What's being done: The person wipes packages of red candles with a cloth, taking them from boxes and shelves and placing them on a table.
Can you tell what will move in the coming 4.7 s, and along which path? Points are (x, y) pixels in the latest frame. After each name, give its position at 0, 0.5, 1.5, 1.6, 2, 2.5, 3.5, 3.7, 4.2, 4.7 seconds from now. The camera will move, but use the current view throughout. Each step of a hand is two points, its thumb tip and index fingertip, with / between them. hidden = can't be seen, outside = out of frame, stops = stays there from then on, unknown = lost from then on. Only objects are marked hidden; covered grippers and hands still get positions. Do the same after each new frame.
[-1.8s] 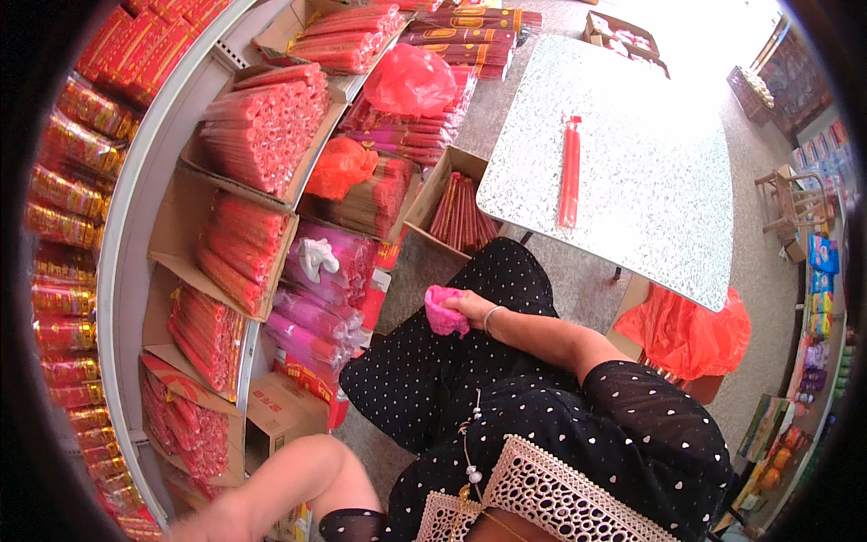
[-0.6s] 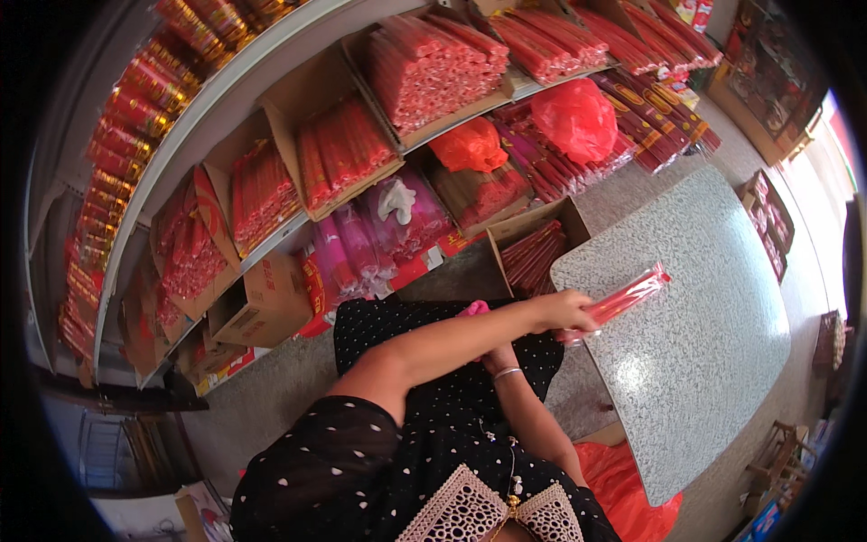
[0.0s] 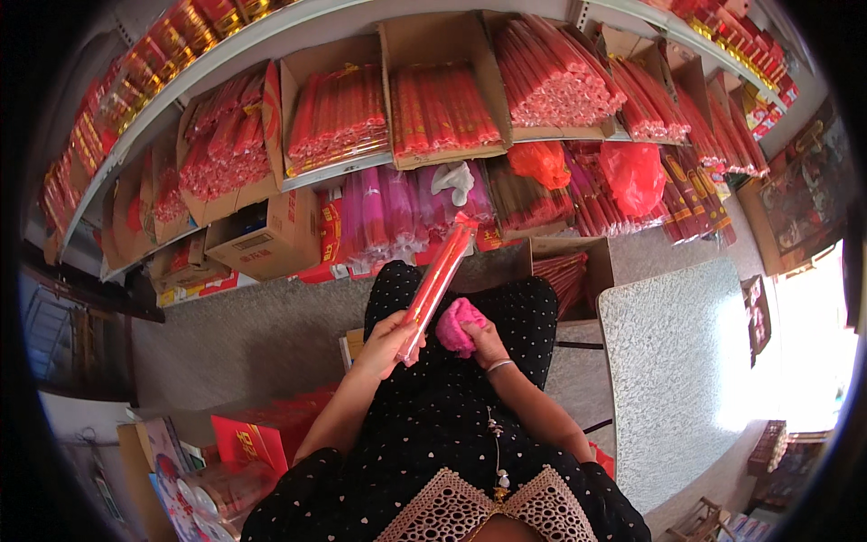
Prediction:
slim pack of red candles: (436, 287) (391, 296) (385, 285) (387, 282) (386, 277) (379, 278) (384, 274) (394, 239) hidden hidden
pink cloth: (459, 327) (459, 331) (534, 199) (532, 207) (460, 202) (443, 233) hidden hidden hidden (450, 203)
orange plastic bag: (539, 161) (539, 161) (565, 188) (563, 187) hidden hidden hidden hidden hidden hidden
left hand: (414, 323)/(421, 323) (384, 325)/(388, 325) (363, 331)/(375, 327) (362, 324)/(375, 322) (366, 322)/(379, 318) (364, 321)/(378, 315) (368, 313)/(380, 309) (380, 280)/(387, 277) (415, 200)/(414, 198) (428, 199)/(427, 198)
right hand: (461, 323)/(458, 312) (462, 323)/(457, 315) (531, 192)/(536, 188) (536, 191)/(542, 190) (467, 183)/(470, 178) (441, 223)/(447, 206) (450, 201)/(454, 190) (477, 181)/(479, 178) (463, 204)/(464, 206) (454, 199)/(457, 193)

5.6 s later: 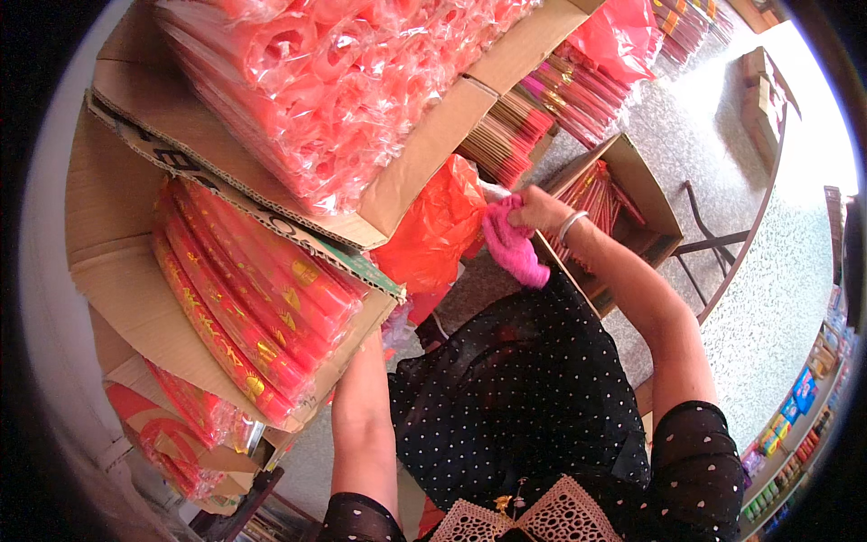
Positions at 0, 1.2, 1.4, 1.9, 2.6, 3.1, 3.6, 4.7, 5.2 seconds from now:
slim pack of red candles: hidden hidden hidden (346, 363) (495, 514) outside outside outside outside
pink cloth: (512, 241) (499, 220) (448, 232) (483, 348) outside outside outside outside outside
white cloth: hidden (478, 154) (448, 170) (426, 202) stops
left hand: (365, 255)/(360, 251) (354, 263)/(349, 258) (340, 270)/(334, 267) (350, 364)/(343, 357) (475, 541)/(489, 515) outside outside outside outside
right hand: (505, 218)/(502, 216) (515, 236)/(504, 188) (468, 234)/(454, 193) (495, 347)/(483, 332) outside outside outside outside outside

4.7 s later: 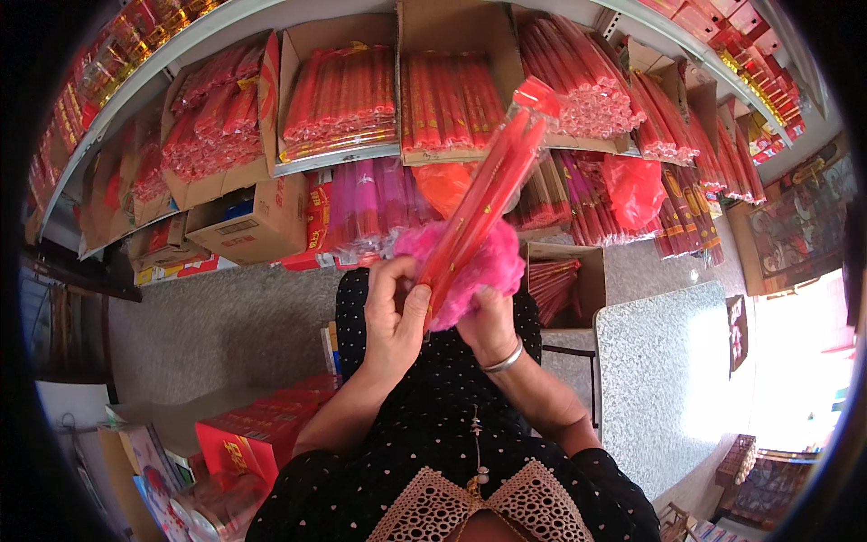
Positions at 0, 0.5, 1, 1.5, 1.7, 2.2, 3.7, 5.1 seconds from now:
slim pack of red candles: (485, 201) (372, 195) (389, 225) (406, 240) (410, 244) (423, 254) (429, 259) (412, 249)
pink cloth: (467, 268) (426, 312) (428, 359) (488, 288) (504, 283) (470, 270) (427, 314) (453, 343)
left hand: (424, 286)/(422, 263) (382, 265)/(402, 224) (362, 242)/(402, 223) (382, 244)/(415, 244) (389, 246)/(418, 245) (404, 256)/(434, 251) (399, 263)/(429, 265) (422, 276)/(414, 259)
right hand: (470, 281)/(469, 234) (402, 338)/(418, 290) (419, 379)/(420, 344) (544, 273)/(508, 239) (574, 265)/(522, 228) (476, 280)/(490, 240) (436, 340)/(428, 297) (446, 361)/(451, 326)

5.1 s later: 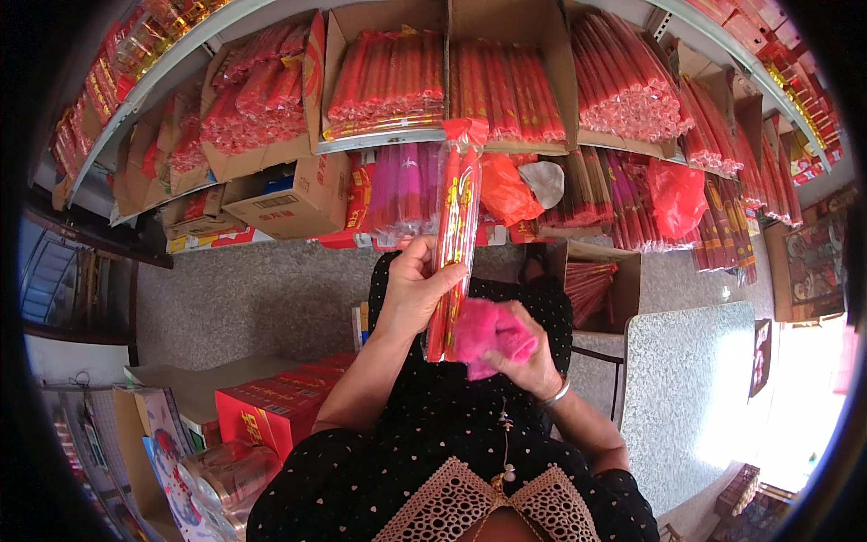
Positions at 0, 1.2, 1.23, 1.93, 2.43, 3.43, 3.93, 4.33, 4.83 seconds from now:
slim pack of red candles: (455, 237) (420, 227) (417, 225) hidden hidden hidden hidden hidden hidden
pink cloth: (488, 336) (484, 317) (486, 321) (503, 340) (491, 339) (667, 437) stops
bunch of red candle packs: (589, 290) (589, 290) (589, 290) (589, 290) (589, 290) (589, 290) (589, 290) (589, 290) (570, 288)
left hand: (462, 265)/(456, 247) (418, 229)/(427, 228) (412, 219)/(420, 218) (396, 159)/(384, 143) (455, 313)/(453, 305) (445, 288)/(444, 280) (430, 272)/(428, 245) (429, 270)/(427, 247) (434, 258)/(426, 239)
right hand: (477, 353)/(487, 318) (481, 318)/(480, 289) (484, 321)/(483, 296) (503, 335)/(502, 323) (495, 340)/(494, 332) (649, 453)/(673, 441) (626, 286)/(638, 277) (582, 270)/(595, 287) (592, 269)/(606, 282)

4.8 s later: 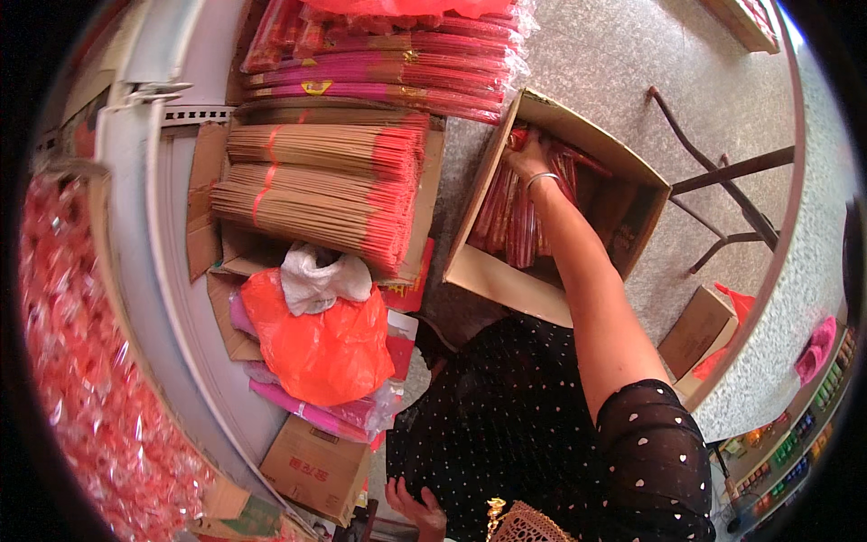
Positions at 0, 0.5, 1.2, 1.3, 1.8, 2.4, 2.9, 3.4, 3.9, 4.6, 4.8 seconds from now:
bunch of red candle packs: (518, 206) (520, 209) (527, 212) (527, 214) (521, 232) (610, 534) hidden (825, 331) (825, 375) stops
right hand: (500, 148)/(530, 122) (500, 135)/(519, 126) (514, 144)/(517, 136) (517, 147)/(523, 140) (531, 162)/(537, 158) (746, 119)/(724, 80) unknown

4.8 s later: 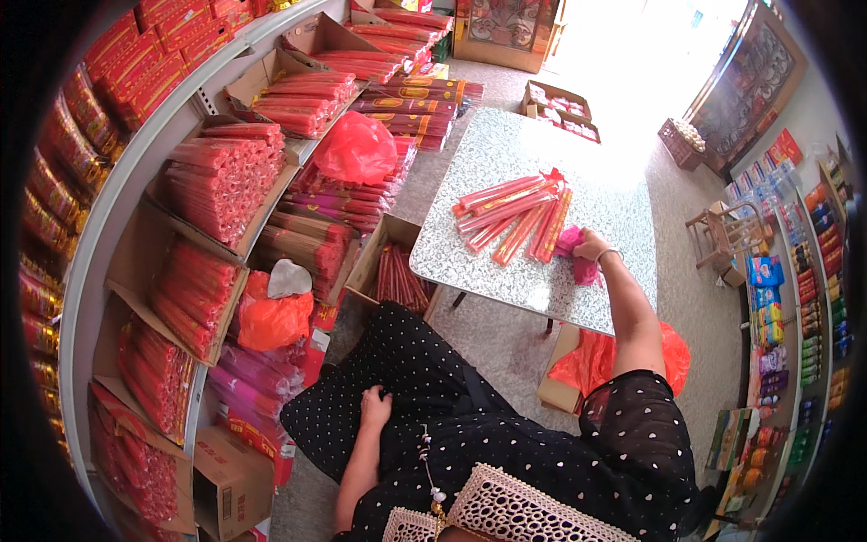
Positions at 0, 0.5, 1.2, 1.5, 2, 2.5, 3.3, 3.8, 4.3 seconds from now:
slim pack of red candles: hidden (509, 243) (561, 225) (551, 228) (401, 313) (399, 304) (346, 338) (306, 397) (285, 418)
left hand: (390, 395)/(381, 387) (374, 389)/(372, 387) unknown
right hand: (576, 243)/(579, 232) (523, 199)/(540, 197) (567, 205)/(571, 199) (554, 192)/(544, 190) (409, 283)/(398, 265) (387, 314)/(380, 293) (340, 338)/(333, 337) (95, 219)/(100, 189) (70, 203)/(82, 168)

